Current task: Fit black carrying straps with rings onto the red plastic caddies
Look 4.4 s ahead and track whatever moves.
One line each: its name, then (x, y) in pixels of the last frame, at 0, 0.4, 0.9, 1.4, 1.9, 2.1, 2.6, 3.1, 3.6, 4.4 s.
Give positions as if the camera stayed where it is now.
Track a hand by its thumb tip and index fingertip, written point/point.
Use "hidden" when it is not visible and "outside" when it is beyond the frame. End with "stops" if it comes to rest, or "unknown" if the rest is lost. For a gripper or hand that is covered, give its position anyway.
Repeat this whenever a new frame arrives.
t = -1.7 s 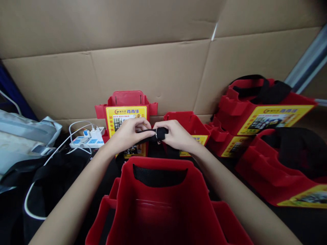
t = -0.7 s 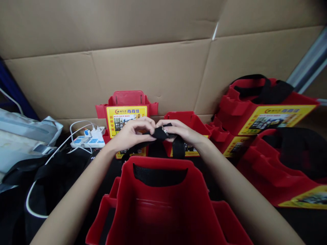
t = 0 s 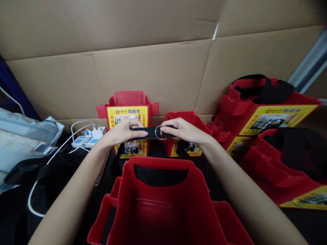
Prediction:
black strap with metal rings: (157, 133) (151, 124) (147, 142) (155, 192) (154, 182) (155, 185) (157, 206) (154, 197) (150, 195) (162, 184)
left hand: (149, 133)/(144, 135) (133, 125)/(131, 127) (108, 107)/(110, 113) (136, 138)/(132, 142) (153, 148)/(149, 146) (153, 150)/(149, 147) (128, 223)/(157, 222) (156, 135)/(149, 138) (141, 175)/(150, 150) (132, 163)/(159, 161)
right hand: (161, 127)/(161, 134) (179, 120)/(178, 124) (206, 142)/(218, 159) (178, 143)/(178, 147) (160, 154)/(151, 147) (163, 164)/(156, 157) outside/(185, 222) (182, 157)/(177, 157) (174, 154)/(165, 152) (177, 137)/(170, 133)

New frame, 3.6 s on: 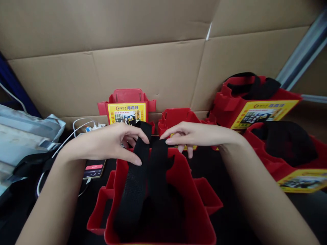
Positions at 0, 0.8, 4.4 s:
red plastic caddy with yellow label: (157, 201) (161, 193) (284, 115)
black strap with metal rings: (148, 177) (159, 171) (296, 91)
left hand: (140, 161)/(148, 142) (132, 152)/(156, 150) (147, 190)/(153, 174)
right hand: (169, 144)/(162, 144) (174, 131)/(167, 128) (213, 193)/(199, 177)

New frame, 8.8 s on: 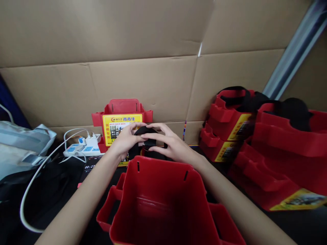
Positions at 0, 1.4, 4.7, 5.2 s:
red plastic caddy with yellow label: (163, 208) (154, 202) (144, 208) (157, 199)
black strap with metal rings: (148, 140) (184, 161) hidden (133, 151)
left hand: (148, 137)/(148, 125) (153, 164)/(153, 168) unknown
right hand: (151, 147)/(143, 133) (175, 159)/(171, 162) (184, 135)/(174, 127) (174, 157)/(155, 151)

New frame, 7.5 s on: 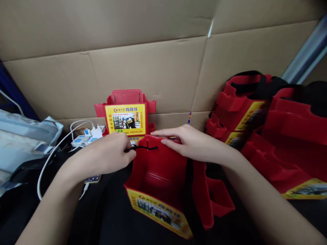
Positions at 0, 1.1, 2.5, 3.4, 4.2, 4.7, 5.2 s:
red plastic caddy with yellow label: (171, 187) (170, 189) (172, 194) (173, 198) (169, 189) (168, 184) (168, 184)
black strap with metal rings: hidden (136, 189) (170, 204) (171, 158) (166, 125) (159, 127) (162, 134)
right hand: (162, 141)/(150, 135) (157, 139)/(148, 134) (161, 140)/(158, 139) (158, 141)/(152, 144) (179, 116)/(177, 120) (175, 124)/(168, 127) (163, 129)/(157, 132)

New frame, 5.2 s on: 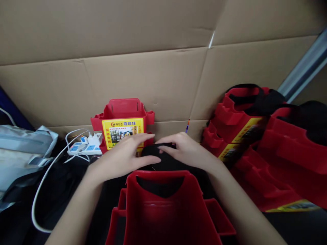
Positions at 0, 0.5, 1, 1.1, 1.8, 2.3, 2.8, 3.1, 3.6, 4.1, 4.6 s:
black strap with metal rings: (159, 151) (160, 158) (160, 166) (163, 157) (158, 138) (143, 139) (162, 154) (158, 151) (159, 151) (151, 147) (155, 149)
left hand: (153, 158)/(154, 139) (156, 158)/(154, 156) (162, 184)/(146, 182) (162, 183)/(148, 182) (146, 139)/(142, 139) (129, 135)/(126, 138) (160, 154)/(158, 149) (158, 155)/(158, 149) (149, 155)/(152, 150) (140, 154)/(145, 147) (146, 154)/(149, 149)
right hand: (161, 147)/(155, 149) (162, 168)/(163, 167) unknown

